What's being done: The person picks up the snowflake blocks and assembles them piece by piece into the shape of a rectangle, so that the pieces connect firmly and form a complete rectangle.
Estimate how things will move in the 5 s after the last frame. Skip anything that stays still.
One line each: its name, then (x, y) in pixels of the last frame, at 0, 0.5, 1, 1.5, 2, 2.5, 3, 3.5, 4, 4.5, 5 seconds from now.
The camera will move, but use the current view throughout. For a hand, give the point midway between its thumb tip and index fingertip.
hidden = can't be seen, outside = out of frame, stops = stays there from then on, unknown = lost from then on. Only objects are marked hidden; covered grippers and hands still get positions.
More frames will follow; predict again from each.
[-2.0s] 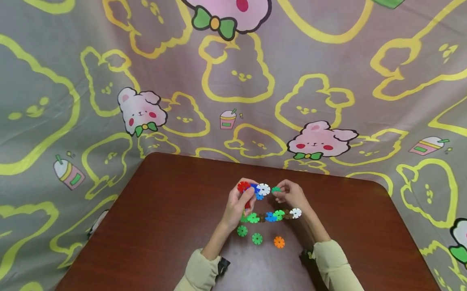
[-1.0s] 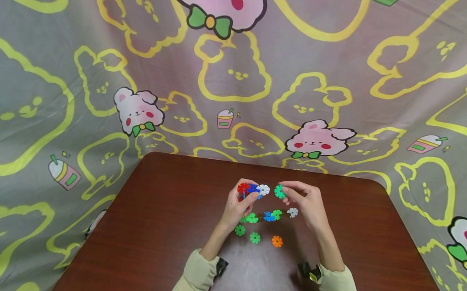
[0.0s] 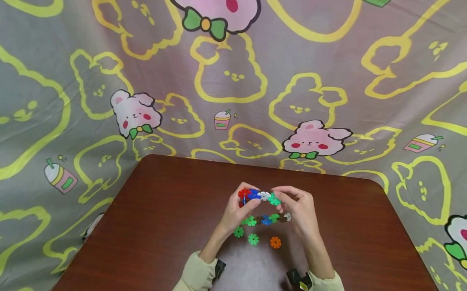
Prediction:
multicolored snowflake block assembly: (259, 209) (259, 210) (260, 211) (259, 208) (244, 194) (237, 192) (238, 193) (240, 194) (249, 199) (254, 204) (258, 206)
teal snowflake block: (274, 199) (275, 200) (275, 202) (270, 194) (250, 177) (242, 174) (244, 175) (246, 176) (256, 184) (265, 190) (269, 192)
green snowflake block: (239, 232) (239, 232) (239, 232) (239, 232) (239, 232) (239, 232) (238, 237) (260, 216) (280, 203) (285, 192) (281, 194)
left hand: (260, 196) (260, 198) (262, 200) (256, 194) (235, 182) (226, 179) (228, 179) (230, 180) (241, 185) (250, 190) (253, 192)
right hand: (274, 191) (274, 191) (273, 192) (278, 187) (258, 211) (241, 242) (237, 240) (257, 222) (276, 205) (284, 193) (278, 193)

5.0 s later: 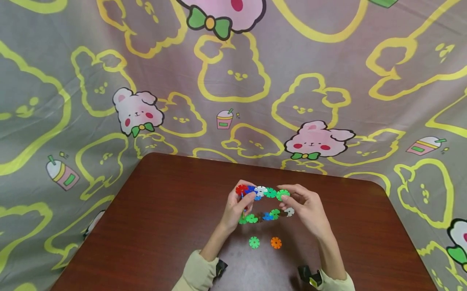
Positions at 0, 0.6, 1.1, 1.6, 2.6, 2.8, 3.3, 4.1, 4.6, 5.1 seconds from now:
multicolored snowflake block assembly: (259, 206) (260, 206) (261, 207) (264, 209) (250, 197) (248, 195) (249, 196) (248, 196) (252, 199) (255, 202)
teal snowflake block: (271, 192) (271, 193) (272, 194) (274, 194) (254, 181) (252, 180) (254, 181) (253, 181) (258, 185) (262, 190)
green snowflake block: (283, 195) (281, 195) (282, 194) (283, 194) (263, 180) (260, 179) (262, 181) (260, 181) (267, 185) (272, 191)
light green snowflake block: (254, 242) (254, 242) (254, 242) (254, 242) (254, 242) (254, 242) (253, 244) (263, 225) (279, 200) (282, 195)
left hand: (255, 192) (255, 192) (257, 194) (260, 195) (238, 183) (236, 183) (237, 184) (236, 184) (242, 187) (247, 190)
right hand: (280, 193) (278, 194) (281, 194) (283, 190) (268, 211) (260, 231) (255, 249) (260, 227) (278, 197) (283, 191)

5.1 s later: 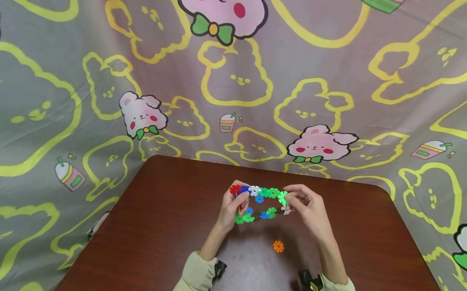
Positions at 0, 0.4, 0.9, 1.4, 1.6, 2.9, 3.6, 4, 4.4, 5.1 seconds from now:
teal snowflake block: (264, 192) (266, 195) (269, 196) (272, 198) (272, 199) (269, 200) (259, 198) (256, 193) stops
green snowflake block: (274, 193) (275, 196) (277, 198) (281, 199) (281, 199) (278, 200) (266, 199) (263, 193) stops
light green snowflake block: (283, 198) (284, 199) (286, 200) (289, 200) (288, 201) (285, 202) (274, 201) (271, 194) stops
orange snowflake block: (278, 247) (278, 247) (278, 247) (278, 247) (278, 247) (278, 247) (278, 247) (278, 247) (276, 244) (280, 233)
left hand: (249, 192) (250, 194) (255, 197) (259, 201) (259, 201) (255, 201) (244, 199) (242, 194) stops
right hand: (285, 194) (285, 194) (285, 193) (288, 192) (288, 193) (282, 195) (278, 192) (283, 228) (275, 247) (280, 237)

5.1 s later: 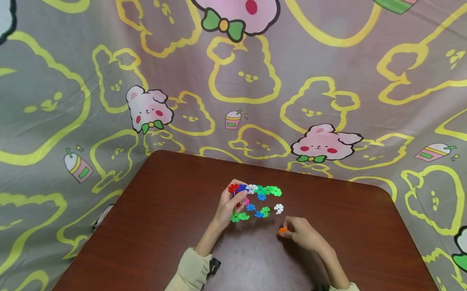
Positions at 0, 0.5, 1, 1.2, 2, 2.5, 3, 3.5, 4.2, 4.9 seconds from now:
multicolored snowflake block assembly: (255, 202) (254, 202) (255, 203) (256, 203) (257, 204) (261, 208) (259, 218) (260, 229) (257, 239) (253, 238)
teal snowflake block: (260, 190) (260, 190) (261, 191) (261, 191) (262, 192) (265, 196) (258, 201) (259, 212) (245, 228) (237, 229)
green snowflake block: (269, 190) (269, 190) (269, 191) (270, 191) (271, 192) (274, 196) (265, 201) (265, 210) (249, 221) (239, 221)
light green snowflake block: (277, 192) (277, 192) (277, 193) (278, 192) (279, 194) (282, 197) (272, 201) (271, 208) (253, 215) (241, 213)
orange snowflake block: (283, 230) (285, 214) (289, 195) (289, 195) (288, 195) (290, 195) (280, 201) (278, 207) (258, 209) (244, 206)
left hand: (246, 190) (246, 190) (247, 191) (247, 191) (248, 192) (252, 195) (241, 210) (247, 217) (242, 215) (241, 210)
right hand: (283, 234) (284, 220) (287, 195) (287, 194) (286, 193) (287, 194) (279, 199) (275, 205) (259, 206) (246, 200)

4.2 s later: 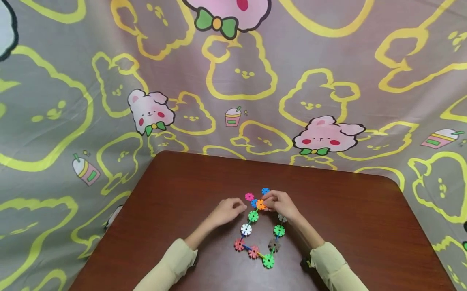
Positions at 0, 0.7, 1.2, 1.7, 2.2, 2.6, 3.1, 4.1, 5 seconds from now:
teal snowflake block: (250, 223) (242, 225) (240, 223) (242, 224) (241, 225) (243, 226) stops
green snowflake block: (253, 217) (243, 217) (241, 215) (243, 216) (242, 216) (244, 218) stops
light green snowflake block: (257, 210) (245, 209) (243, 208) (245, 208) (244, 209) (245, 211) (243, 211) stops
orange snowflake block: (260, 205) (247, 202) (244, 201) (247, 201) (245, 202) (246, 203) stops
pink snowflake block: (249, 196) (248, 196) (253, 192) (258, 204) (253, 204) (250, 205) stops
right hand: (262, 202) (250, 196) (252, 196) (256, 206) (252, 205) (252, 205) (253, 204) (257, 203) (268, 191)

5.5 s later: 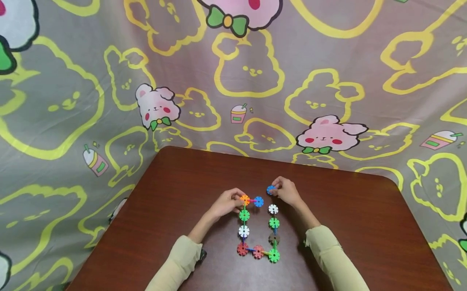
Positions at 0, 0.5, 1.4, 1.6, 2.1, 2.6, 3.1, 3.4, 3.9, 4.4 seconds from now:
blue snowflake block: (271, 190) (269, 200) stops
right hand: (271, 190) (270, 201) (267, 203) (266, 204) (268, 204) (268, 203) (276, 207) (278, 204) stops

